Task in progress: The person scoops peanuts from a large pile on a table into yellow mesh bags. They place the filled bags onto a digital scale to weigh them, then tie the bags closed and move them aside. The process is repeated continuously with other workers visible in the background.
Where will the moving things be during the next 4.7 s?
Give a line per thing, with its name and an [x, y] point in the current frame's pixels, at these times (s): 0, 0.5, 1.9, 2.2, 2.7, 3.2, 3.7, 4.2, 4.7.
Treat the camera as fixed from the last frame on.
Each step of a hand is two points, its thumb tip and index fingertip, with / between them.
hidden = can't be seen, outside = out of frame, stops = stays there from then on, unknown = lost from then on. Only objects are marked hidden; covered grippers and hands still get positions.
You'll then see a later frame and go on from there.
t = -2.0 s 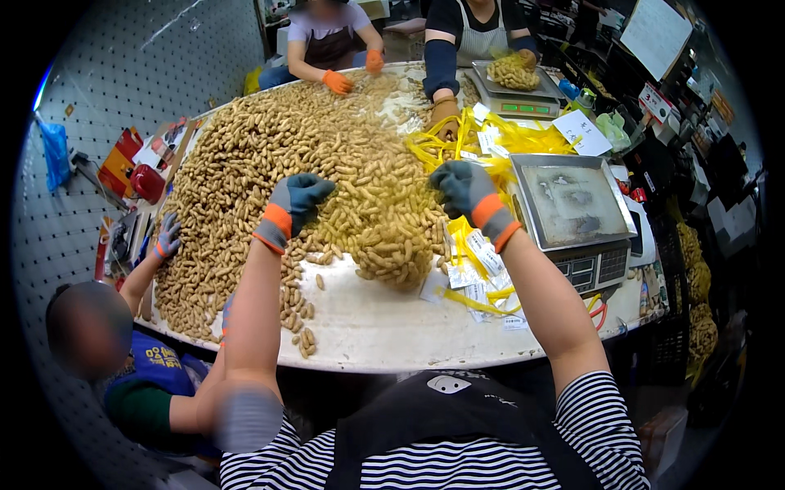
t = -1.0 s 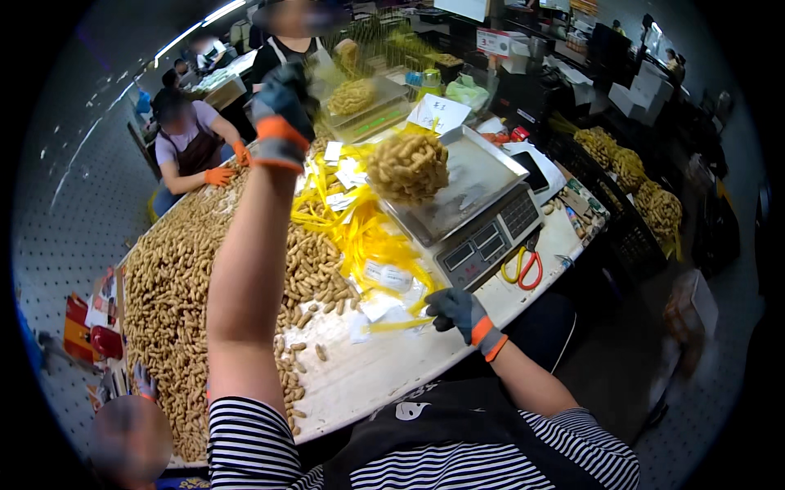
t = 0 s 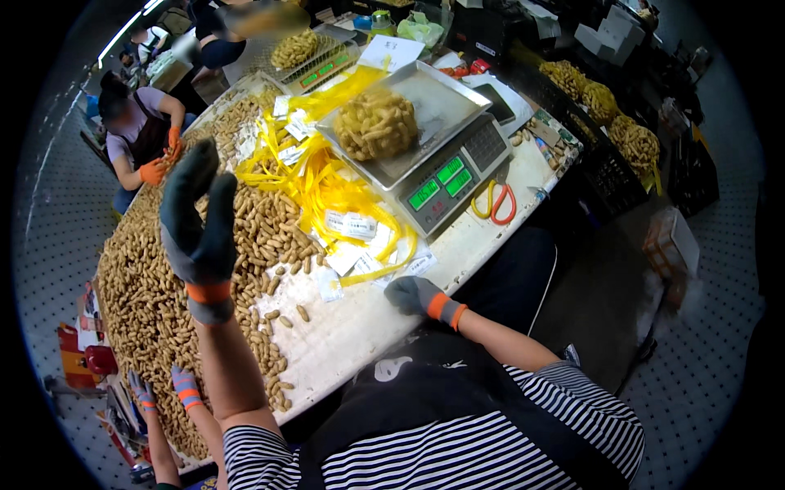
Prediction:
yellow mesh bag of peanuts: [375, 125] [355, 126] [274, 318] [262, 317] [293, 322] [314, 271] [285, 289] [301, 280] [293, 283]
left hand: [220, 183]/[208, 149] [336, 287]/[335, 274] [305, 265]/[316, 251] [323, 286]/[333, 281] [274, 292]/[282, 294] [320, 326]/[335, 328] [338, 304]/[345, 314] [356, 306]/[354, 306] [337, 312]/[341, 302]
right hand: [390, 294]/[393, 299] [357, 122]/[384, 59] [366, 325]/[363, 334] [383, 307]/[377, 312] [301, 258]/[290, 257] [340, 313]/[331, 309] [340, 317]/[338, 317] [335, 312]/[331, 288] [336, 291]/[337, 276]

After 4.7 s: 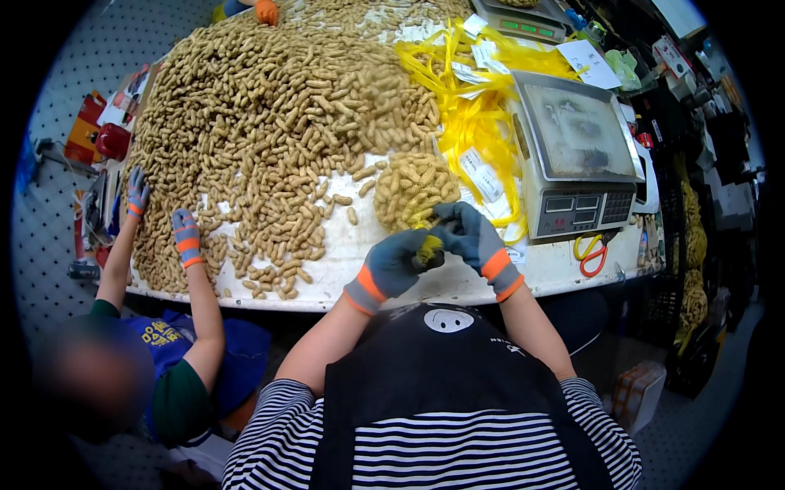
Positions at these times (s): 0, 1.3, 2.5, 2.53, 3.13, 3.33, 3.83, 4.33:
yellow mesh bag of peanuts: [416, 194] [424, 188] [597, 243] [627, 253] [718, 271] [725, 262] [710, 294] hidden
left hand: [430, 249]/[435, 241] [422, 234]/[416, 206] [432, 200]/[416, 153] [431, 199]/[415, 153] [440, 224]/[450, 218] [448, 225]/[457, 219] [458, 246]/[463, 236] [450, 196]/[431, 162]
right hand: [437, 227]/[440, 212] [418, 234]/[419, 262] [571, 171]/[575, 131] [595, 172]/[604, 126] unknown

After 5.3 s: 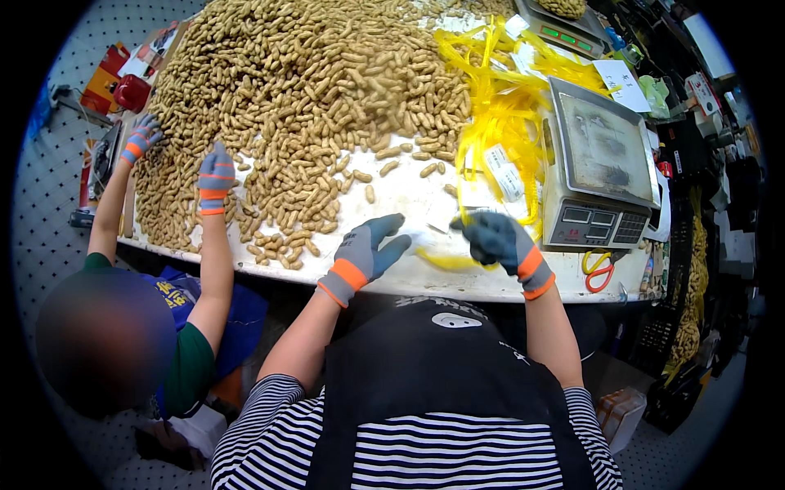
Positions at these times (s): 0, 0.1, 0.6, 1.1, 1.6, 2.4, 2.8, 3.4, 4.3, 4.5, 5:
yellow mesh bag with white tag: [456, 251] [466, 249] [455, 282] [362, 258] [377, 266] [394, 244] [398, 300] [381, 314] [392, 310] [389, 309] [457, 324]
orange plastic stool: hidden hidden hidden [478, 382] [473, 371] [488, 367] hidden hidden hidden hidden hidden
left hand: [406, 243]/[399, 223] [399, 248]/[391, 230] [442, 214]/[465, 218] [437, 191]/[440, 182] [410, 238]/[402, 247] [414, 244]/[412, 252] [412, 264]/[411, 269] [435, 269]/[429, 268] [451, 265]/[436, 251] [446, 266]/[434, 248] [459, 296]/[473, 274]
right hand: [471, 226]/[459, 233] [471, 266]/[468, 272] [475, 321]/[467, 324] [474, 396]/[469, 395] [483, 393]/[481, 393] [471, 348]/[468, 348] [485, 340]/[483, 339] [527, 326]/[526, 325] [510, 323]/[513, 321] [499, 323]/[502, 320] [491, 315]/[493, 285]

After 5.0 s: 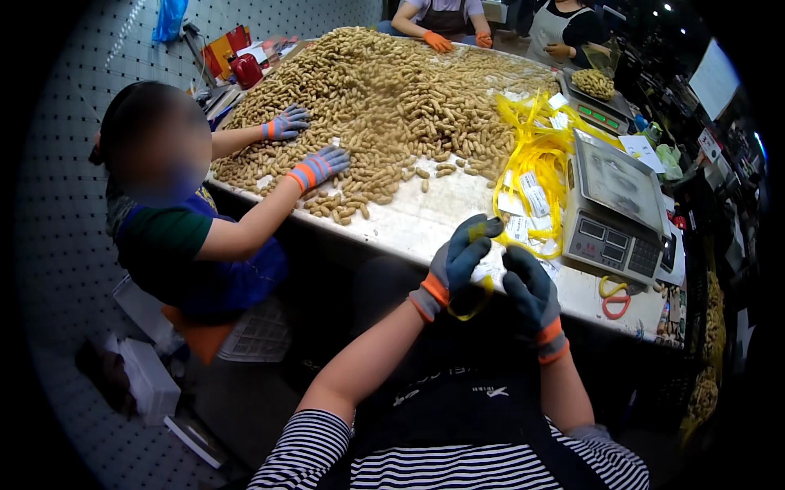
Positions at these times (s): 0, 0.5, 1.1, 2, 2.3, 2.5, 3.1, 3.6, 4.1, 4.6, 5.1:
yellow mesh bag with white tag: [476, 294] [475, 284] [457, 255] [467, 252] [464, 282] [478, 266] [453, 248] [468, 254] [457, 250] [453, 258] [472, 264]
left hand: [484, 244]/[498, 230] [423, 210]/[417, 197] [366, 145]/[359, 143] [341, 273]/[327, 250] [447, 247]/[454, 238] [451, 245]/[456, 240] [437, 226]/[447, 223] [461, 226]/[469, 229] [449, 234]/[455, 234] [448, 239]/[453, 241] [439, 245]/[456, 248]
right hand: [510, 277]/[514, 252] [476, 251]/[469, 244] [460, 265]/[461, 253] [464, 261]/[461, 256] [458, 262]/[450, 260] [497, 244]/[483, 240] [470, 281]/[471, 264] [479, 250]/[479, 248] [480, 254]/[477, 255] [461, 259]/[461, 266] [520, 234]/[504, 227]

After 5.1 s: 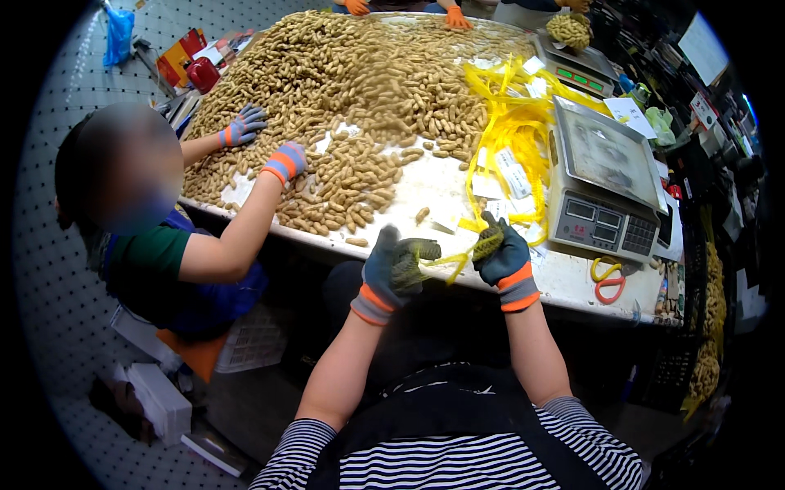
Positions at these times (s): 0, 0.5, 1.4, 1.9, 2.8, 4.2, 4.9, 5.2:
yellow mesh bag with white tag: [449, 260] [425, 243] [467, 269] [465, 286] [489, 288] [379, 212] [403, 149] [404, 140]
left hand: [409, 246]/[429, 247] [372, 212]/[382, 212] [391, 243]/[400, 247] [373, 266]/[375, 249] [431, 276]/[436, 282] [299, 196]/[322, 195] [359, 85]/[347, 112] [400, 77]/[387, 91]
right hand: [501, 220]/[482, 214] [470, 259]/[470, 254] [551, 221]/[553, 209] [556, 225]/[542, 217] [620, 237]/[586, 201] [439, 165]/[422, 182] [453, 98]/[451, 109] [425, 85]/[426, 105]

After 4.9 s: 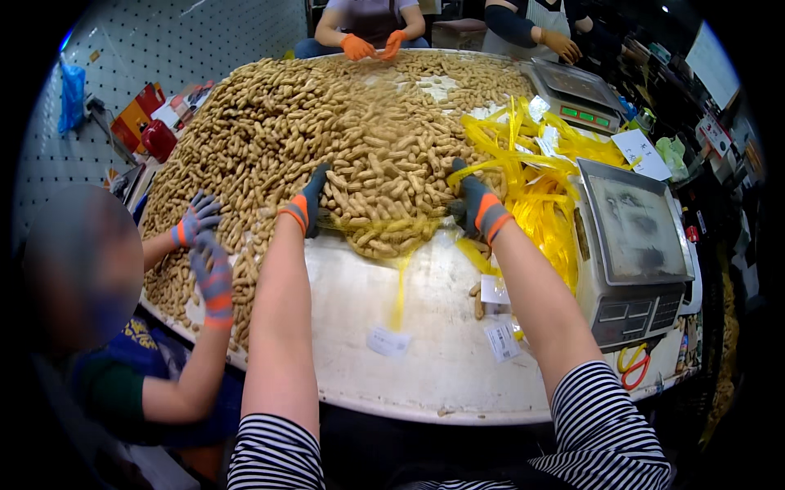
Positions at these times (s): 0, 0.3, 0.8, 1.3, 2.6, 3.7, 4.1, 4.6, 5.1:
yellow mesh bag with white tag: [389, 233] [389, 220] [400, 203] [404, 214] [636, 219] [618, 214] [616, 210] [625, 216] [619, 211]
single peanut: hidden hidden hidden [450, 399] [450, 399] [431, 361] stops
left hand: [326, 163]/[315, 193] [378, 149]/[363, 161] [390, 139]/[376, 136] [303, 37]/[313, 39] [468, 280]/[455, 241] [432, 354]/[422, 351] stops
right hand: [449, 170]/[445, 179] [410, 154]/[412, 175] [448, 165]/[413, 131] [466, 106]/[460, 97] [716, 244]/[711, 239] [635, 180]/[634, 176] [628, 183]/[625, 175] [646, 173]/[643, 170] [632, 182]/[630, 180]

